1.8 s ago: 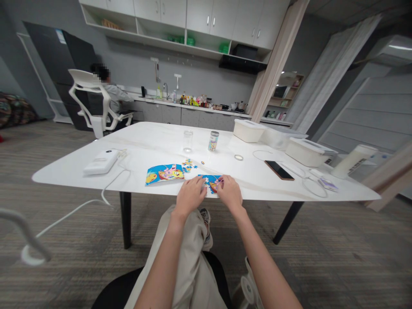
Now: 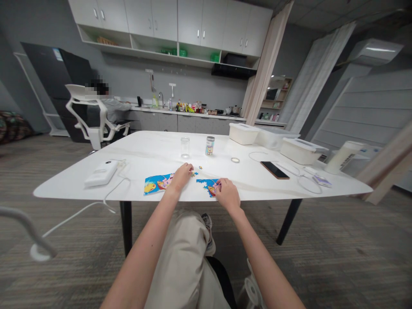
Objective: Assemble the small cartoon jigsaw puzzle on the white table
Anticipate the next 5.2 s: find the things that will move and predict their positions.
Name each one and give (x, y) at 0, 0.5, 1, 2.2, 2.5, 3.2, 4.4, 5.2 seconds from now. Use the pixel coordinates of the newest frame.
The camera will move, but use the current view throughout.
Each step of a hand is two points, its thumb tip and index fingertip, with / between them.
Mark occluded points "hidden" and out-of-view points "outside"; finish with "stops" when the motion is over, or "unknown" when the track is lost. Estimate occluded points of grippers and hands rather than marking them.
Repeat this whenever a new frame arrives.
left hand: (189, 172)/(193, 171) (192, 172)/(194, 172) (194, 175)/(194, 173) (192, 174)/(195, 174) (192, 174)/(195, 174) (193, 173)/(196, 172) (190, 171)/(196, 171) (176, 168)/(180, 166)

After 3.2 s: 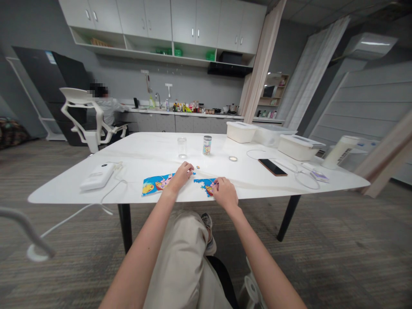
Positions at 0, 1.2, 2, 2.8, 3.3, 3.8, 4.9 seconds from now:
blue cartoon reference picture sheet: (159, 184) (159, 184) (159, 184) (147, 185) (153, 184) stops
left hand: (190, 173)/(193, 172) (187, 172)/(193, 171) (173, 168)/(177, 166) (167, 184)/(169, 180) (182, 179)/(186, 178) (185, 176)/(185, 172) (185, 176)/(186, 173)
right hand: (217, 185)/(214, 184) (217, 185)/(214, 184) (217, 185)/(214, 184) (216, 185)/(214, 184) (216, 184)/(214, 184) (215, 185)/(214, 184) (193, 167)/(194, 168)

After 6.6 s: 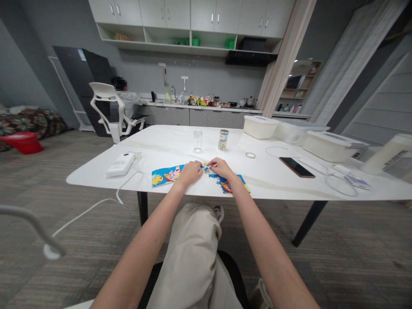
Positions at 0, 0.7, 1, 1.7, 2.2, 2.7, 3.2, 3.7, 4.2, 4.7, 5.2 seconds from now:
left hand: (201, 169)/(202, 167) (200, 169)/(202, 167) (201, 168)/(202, 167) (200, 169)/(201, 166) (200, 169)/(202, 166) (200, 169)/(201, 168) (199, 168)/(200, 166) (199, 168)/(201, 169) (198, 167)/(200, 167) (191, 165)/(196, 162) (195, 167)/(199, 169)

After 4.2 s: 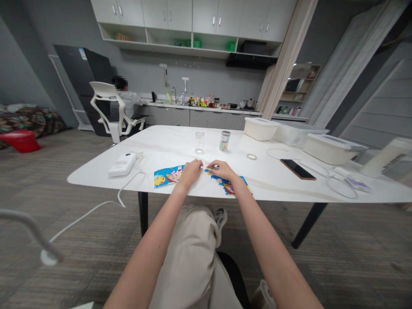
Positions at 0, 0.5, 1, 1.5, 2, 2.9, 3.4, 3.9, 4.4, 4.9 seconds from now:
left hand: (200, 167)/(202, 167) (193, 166)/(198, 163) (197, 167)/(201, 170) (199, 167)/(204, 169) (199, 169)/(204, 169) (201, 169)/(198, 174) stops
right hand: (210, 170)/(207, 168) (213, 168)/(208, 168) (213, 169)/(208, 169) (214, 166)/(208, 165) stops

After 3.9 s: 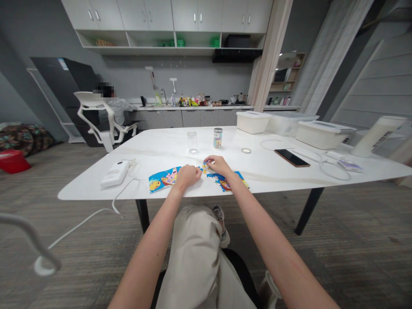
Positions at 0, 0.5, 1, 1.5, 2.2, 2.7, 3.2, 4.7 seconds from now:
left hand: (198, 169)/(195, 175) (198, 170)/(195, 175) (198, 169)/(195, 176) (198, 169)/(196, 176) (201, 169)/(199, 164) (199, 168)/(199, 164) (199, 172)/(201, 169) (192, 169)/(193, 170)

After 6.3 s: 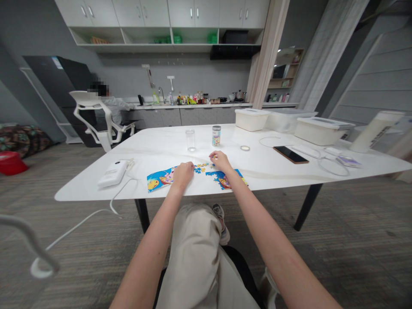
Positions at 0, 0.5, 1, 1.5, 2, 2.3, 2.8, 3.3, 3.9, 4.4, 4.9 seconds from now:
left hand: (192, 167)/(192, 168) (192, 167)/(192, 168) (192, 167)/(192, 168) (192, 167)/(192, 168) (192, 167)/(192, 168) (192, 167)/(192, 168) (197, 168)/(195, 169) (201, 170)/(197, 170) (197, 167)/(195, 167) (194, 172)/(195, 171) (189, 166)/(188, 168)

